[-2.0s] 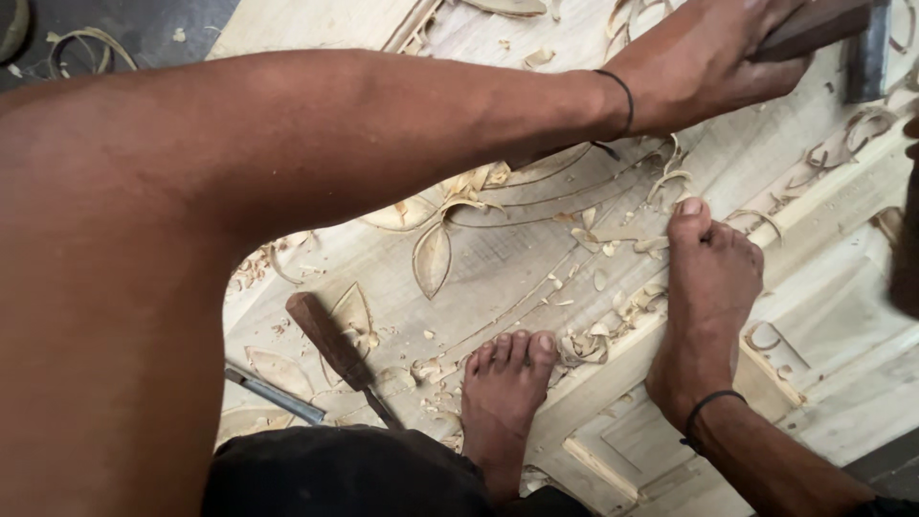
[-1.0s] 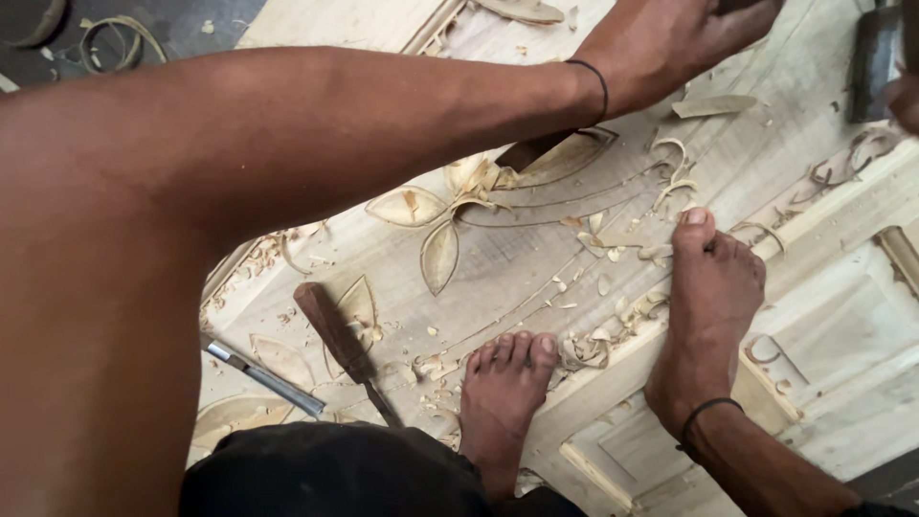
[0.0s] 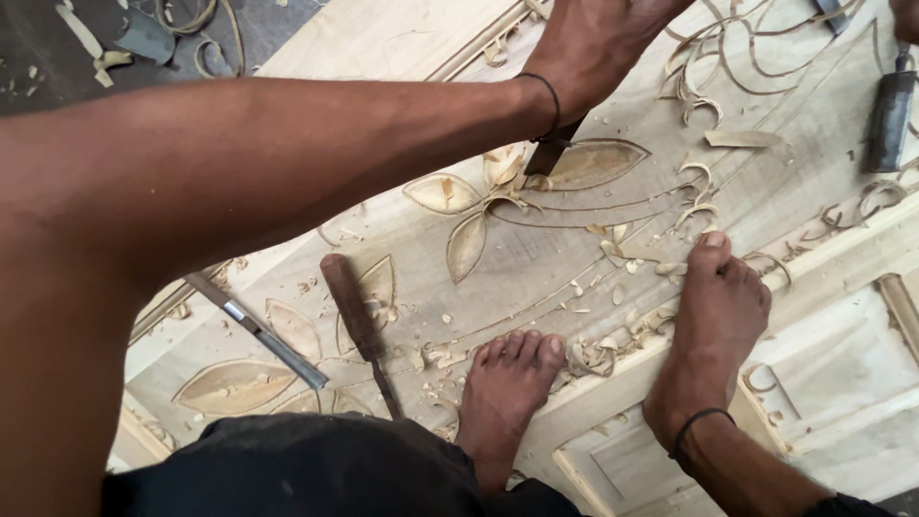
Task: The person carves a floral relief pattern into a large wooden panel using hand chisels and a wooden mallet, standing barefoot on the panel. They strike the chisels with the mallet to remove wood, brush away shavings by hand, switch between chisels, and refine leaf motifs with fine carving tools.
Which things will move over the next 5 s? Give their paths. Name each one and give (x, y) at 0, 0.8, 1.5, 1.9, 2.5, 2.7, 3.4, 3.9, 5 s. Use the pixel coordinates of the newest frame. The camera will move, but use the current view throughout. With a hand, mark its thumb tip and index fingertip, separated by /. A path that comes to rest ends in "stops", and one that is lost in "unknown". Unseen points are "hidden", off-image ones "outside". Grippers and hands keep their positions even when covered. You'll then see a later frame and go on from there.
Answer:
wide flat chisel with dark handle: (560, 136) (553, 118) (483, 66) (535, 40) (662, 263) (704, 281) (782, 351) (805, 260) (907, 211)
wooden block mallet: (891, 32) (866, 9) (836, 253) (836, 256) outside stops
left hand: outside outside/(577, 57) outside/(461, 6) outside (703, 378)/(739, 378) (625, 254)/(637, 198) (575, 308)/(596, 277) (641, 286)/(652, 248) (765, 150)/(766, 174)
right hand: (691, 250)/(666, 291) (725, 249)/(697, 286) (800, 284)/(863, 222) (849, 249)/(880, 213) (683, 275)/(659, 271) (717, 268)/(698, 261) (782, 374)/(749, 363) (802, 295)/(802, 236) outside

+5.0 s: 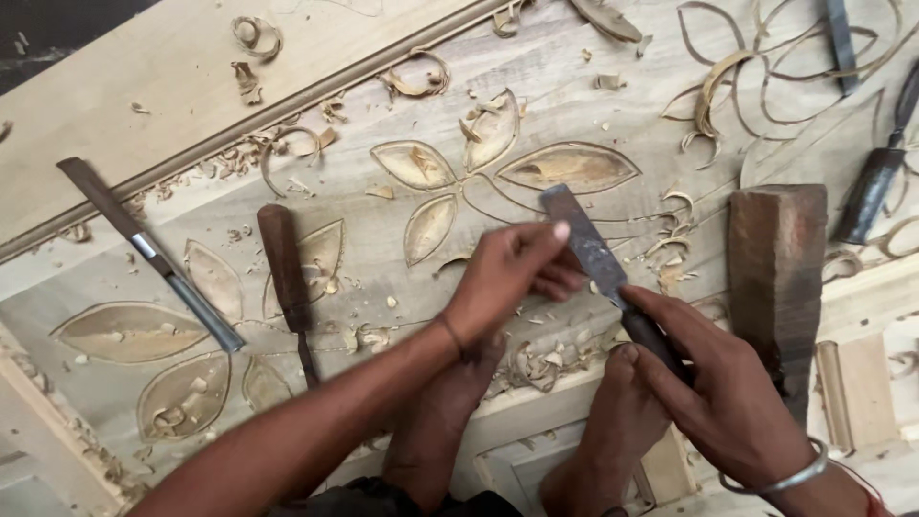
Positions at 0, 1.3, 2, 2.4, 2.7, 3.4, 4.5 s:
wide flat chisel with dark handle: (620, 297) (616, 281) (613, 284) (609, 289) (601, 289) (586, 298) (567, 305)
left hand: (559, 234)/(570, 248) (562, 194)/(581, 212) (565, 198)/(583, 214) (563, 197)/(580, 216) (562, 199)/(578, 216) (557, 199)/(573, 214) (550, 197)/(568, 216)
right hand: (641, 356)/(633, 290) (645, 342)/(628, 285) (638, 347)/(632, 298) (625, 346)/(615, 298) (614, 346)/(608, 295) (595, 320)/(567, 291) (560, 314)/(532, 295)

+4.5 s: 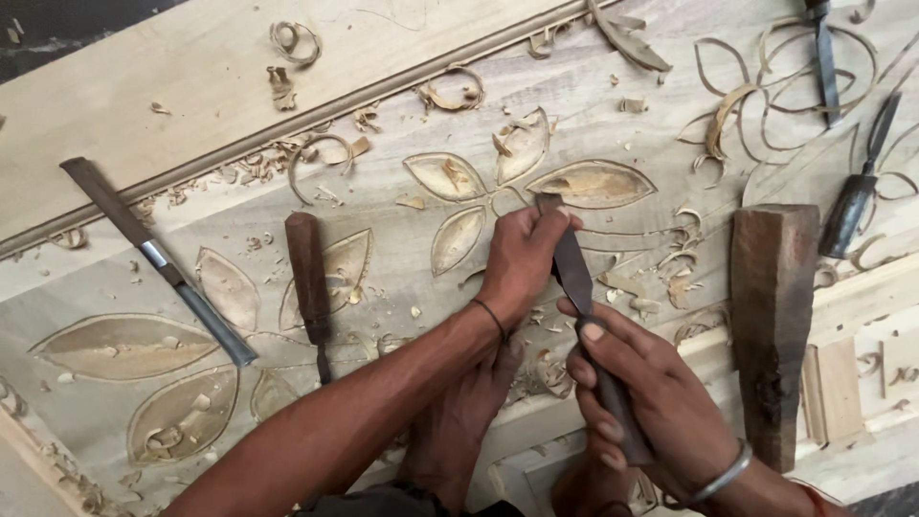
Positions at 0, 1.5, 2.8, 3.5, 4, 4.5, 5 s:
wide flat chisel with dark handle: (586, 316) (587, 308) (588, 306) (662, 285) (685, 277) (702, 286) (702, 274)
left hand: (562, 210)/(577, 229) (560, 206)/(574, 224) (559, 203)/(573, 224) (530, 164)/(531, 162) (581, 293)/(605, 258) (515, 177)/(487, 106) (562, 273)/(569, 207)
right hand: (590, 327)/(555, 307) (590, 320)/(556, 299) (598, 322)/(562, 300) (692, 287)/(633, 271) (710, 285)/(656, 266) (722, 295)/(669, 276) (701, 288)/(666, 274)

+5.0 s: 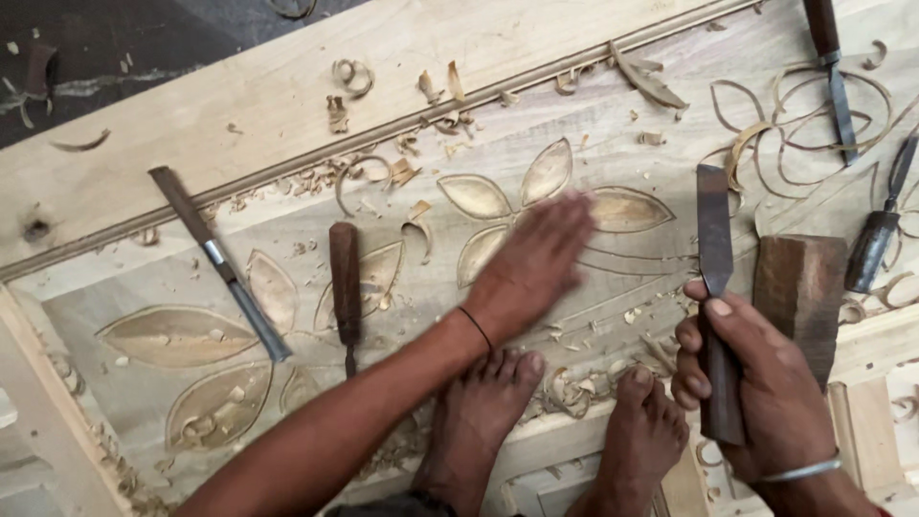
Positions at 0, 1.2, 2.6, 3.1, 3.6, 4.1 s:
wide flat chisel with dark handle: (717, 294) (751, 252) (801, 248) stops
narrow chisel with long dark handle and metal ferrule: (831, 60) (831, 60) (845, 130) outside outside (638, 56)
left hand: (578, 291)/(587, 228) (559, 317)/(577, 267) (508, 264)/(511, 213) (500, 246)/(508, 226) (543, 119)/(554, 65) (537, 102)/(548, 114)
right hand: (716, 310)/(682, 296) (738, 298)/(769, 249) (653, 375)/(663, 381) (670, 373)/(674, 379) (653, 342)/(663, 346) (600, 271)/(603, 262)

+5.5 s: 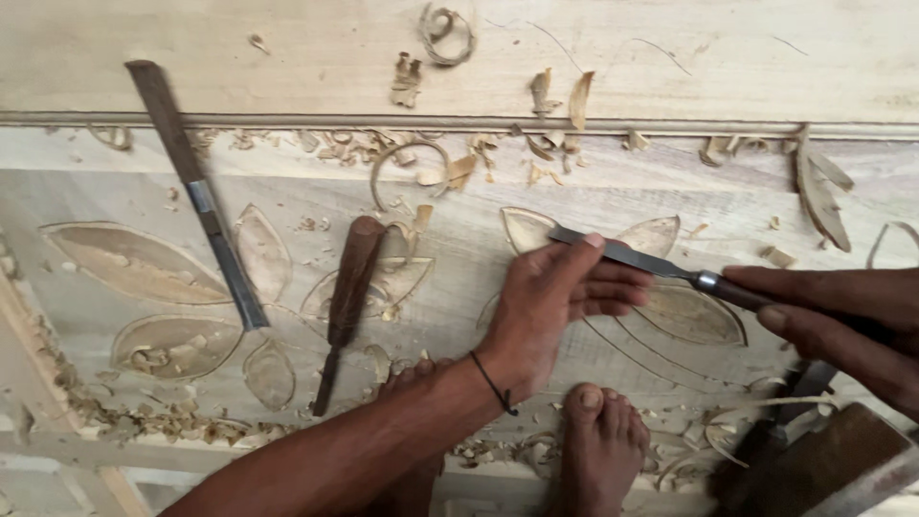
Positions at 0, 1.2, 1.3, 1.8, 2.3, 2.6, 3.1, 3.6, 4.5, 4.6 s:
narrow chisel with long dark handle and metal ferrule: (709, 283) (695, 249) (702, 246) (689, 233) (694, 223) (700, 214) (686, 207) (682, 205) (680, 203) (692, 205)
left hand: (587, 234)/(616, 266) (579, 223)/(616, 249) (582, 223)/(614, 249) (571, 216)/(610, 239) (568, 212)/(603, 235) (573, 214)/(605, 233) (562, 210)/(600, 232) (558, 209)/(596, 231) stops
right hand: (749, 316)/(736, 286) (588, 402)/(589, 396) (585, 398)/(587, 390) (582, 401)/(586, 385) (589, 395)/(588, 386) (581, 404)/(585, 385) (583, 398)/(583, 382) (577, 400)/(583, 380) (588, 392)/(588, 381) (587, 395)/(588, 382)

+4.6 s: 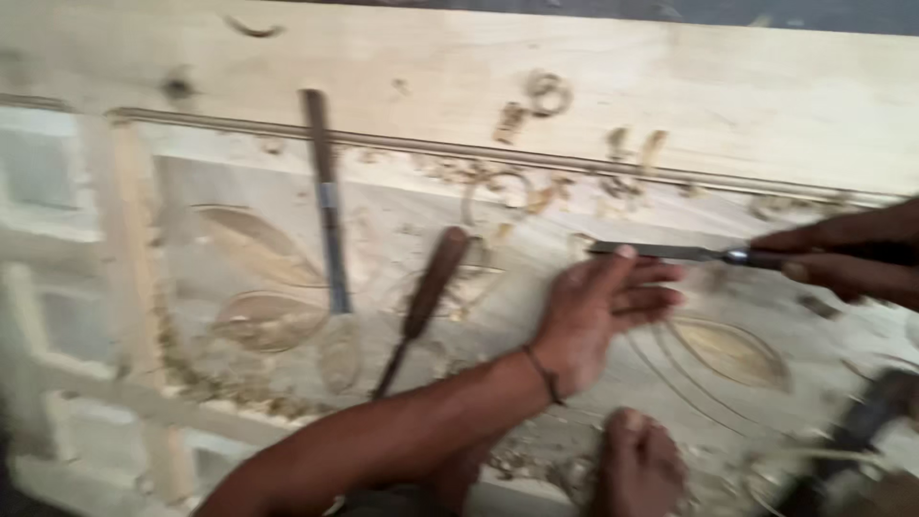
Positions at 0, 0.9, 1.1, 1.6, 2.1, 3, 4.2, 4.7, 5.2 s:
narrow chisel with long dark handle and metal ferrule: (738, 257) (730, 251) (724, 251) (733, 249) (732, 247) (767, 232) (571, 158) (552, 167) (553, 167)
left hand: (617, 245)/(648, 264) (610, 246)/(644, 262) (615, 251)/(645, 264) (617, 248)/(647, 263) (615, 251)/(647, 260) (596, 296)/(603, 253) (592, 192)/(579, 173) (580, 185)/(569, 167) (578, 191)/(566, 176)
right hand: (622, 427)/(625, 414) (621, 428)/(619, 417) (622, 429)/(623, 418) (620, 430)/(620, 420) (622, 437)/(624, 422) (624, 428)/(631, 420) (625, 432)/(633, 427) (628, 437)/(630, 445) (624, 445)/(629, 449)

